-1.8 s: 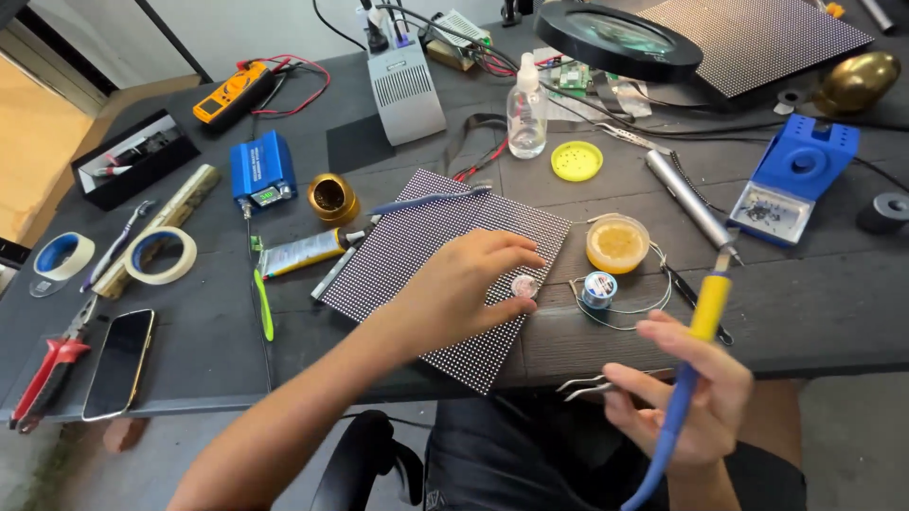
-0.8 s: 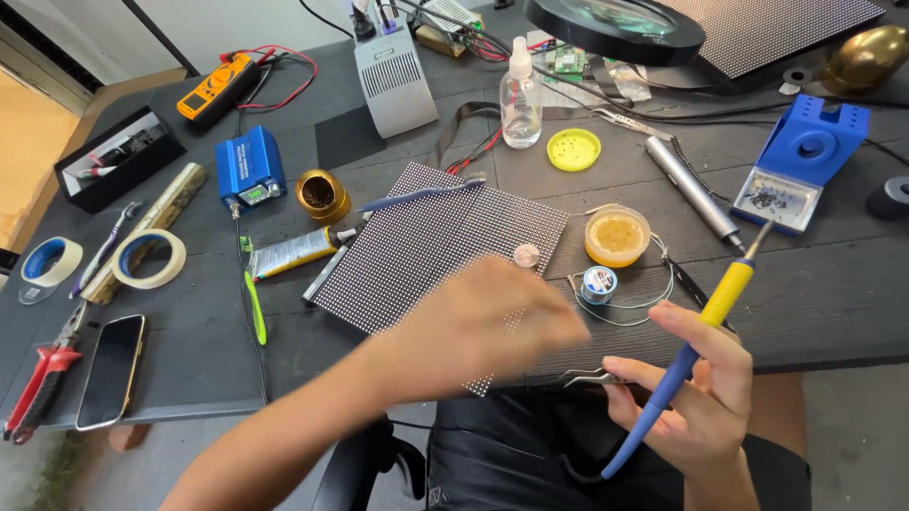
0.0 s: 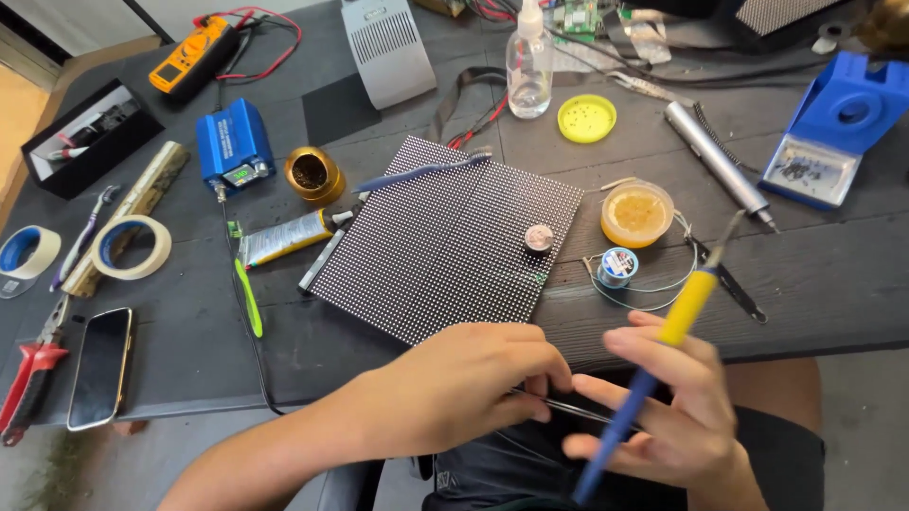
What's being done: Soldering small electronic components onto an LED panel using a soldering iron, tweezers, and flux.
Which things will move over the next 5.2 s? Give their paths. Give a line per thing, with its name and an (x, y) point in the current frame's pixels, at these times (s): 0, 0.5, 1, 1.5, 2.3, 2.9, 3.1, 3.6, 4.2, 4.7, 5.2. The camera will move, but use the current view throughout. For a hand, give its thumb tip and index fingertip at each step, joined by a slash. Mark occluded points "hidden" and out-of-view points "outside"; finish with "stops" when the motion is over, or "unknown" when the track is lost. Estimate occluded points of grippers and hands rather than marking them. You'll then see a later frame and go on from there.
yellow and blue soldering iron: (686, 308) (652, 279) (686, 298) (685, 299) (684, 323) (683, 323) (683, 326) (683, 326) (684, 326) (685, 329) (688, 332)
silver curved tweezers: (565, 407) (480, 198) (500, 227) (498, 218) (504, 223) stops
left hand: (544, 412)/(560, 386) (503, 222)/(513, 217) (518, 238)/(519, 230) (527, 230)/(522, 224) (526, 226)/(527, 222) (527, 224)/(529, 220) (527, 225)/(529, 221) (527, 224)/(526, 224) (528, 227)/(528, 227) stops
right hand: (571, 439)/(590, 381) (616, 347)/(680, 367) (656, 347)/(636, 338) (657, 347)/(670, 332) (656, 380)/(648, 360) (650, 376)/(637, 364) (658, 378)/(641, 370) (662, 372)/(640, 366) (663, 377)/(641, 370) (670, 391)/(653, 367) (674, 389)/(650, 373)

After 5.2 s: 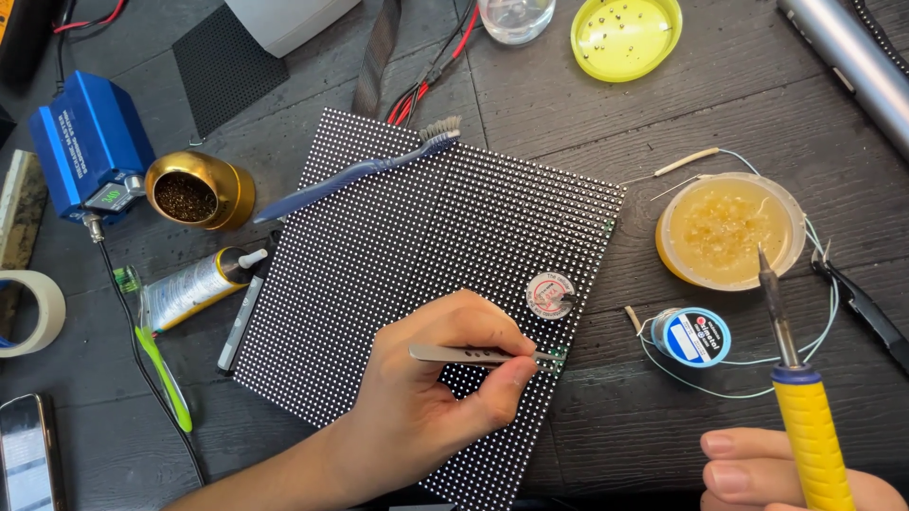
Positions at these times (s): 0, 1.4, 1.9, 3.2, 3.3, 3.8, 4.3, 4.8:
yellow and blue soldering iron: (811, 434) (804, 436) (776, 438) (691, 418) (675, 380) (663, 368) (685, 419) (701, 436)
silver curved tweezers: (480, 356) (409, 361) (429, 310) (439, 322) (437, 313) (439, 304) (443, 305) (434, 325)
left hand: (530, 360)/(527, 358) (464, 376)/(479, 341) (464, 319)/(474, 313) (467, 330)/(490, 326) (471, 326)/(484, 313) (472, 318)/(490, 312) (476, 324)/(489, 311) (473, 341)/(468, 334)
right hand: outside/(744, 509) (695, 473)/(706, 494) (716, 503)/(741, 494) (702, 486)/(682, 460) (671, 413)/(654, 403) (644, 394)/(639, 390) (692, 484)/(670, 459) outside/(664, 488)

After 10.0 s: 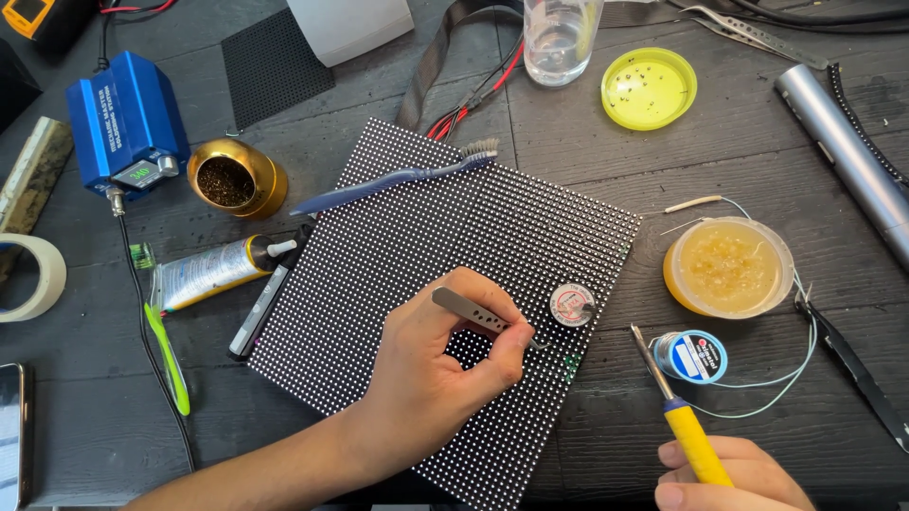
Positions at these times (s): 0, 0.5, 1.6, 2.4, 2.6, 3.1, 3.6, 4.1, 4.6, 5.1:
yellow and blue soldering iron: (697, 447) (696, 447) (697, 446) (696, 446) (704, 436) (721, 346) (666, 323) (667, 321) (686, 375) (743, 448)
silver curved tweezers: (487, 319) (484, 321) (492, 317) (487, 318) (486, 323) (462, 336) (447, 343) (453, 339) (462, 321) (519, 293)
left hand: (525, 325)/(515, 327) (525, 330)/(514, 328) (532, 326)/(518, 324) (530, 325)/(523, 323) (529, 329)/(527, 327) (512, 351)/(505, 345) (493, 362)/(486, 353) (501, 360)/(494, 350) (504, 342)/(503, 330) (549, 317)/(555, 311)
right hand: outside/(658, 492) outside/(659, 493) outside/(659, 493) outside/(660, 493) outside/(661, 488) (567, 397)/(599, 371) (552, 375)/(561, 367) (558, 372)/(563, 372) (626, 435)/(645, 450) outside

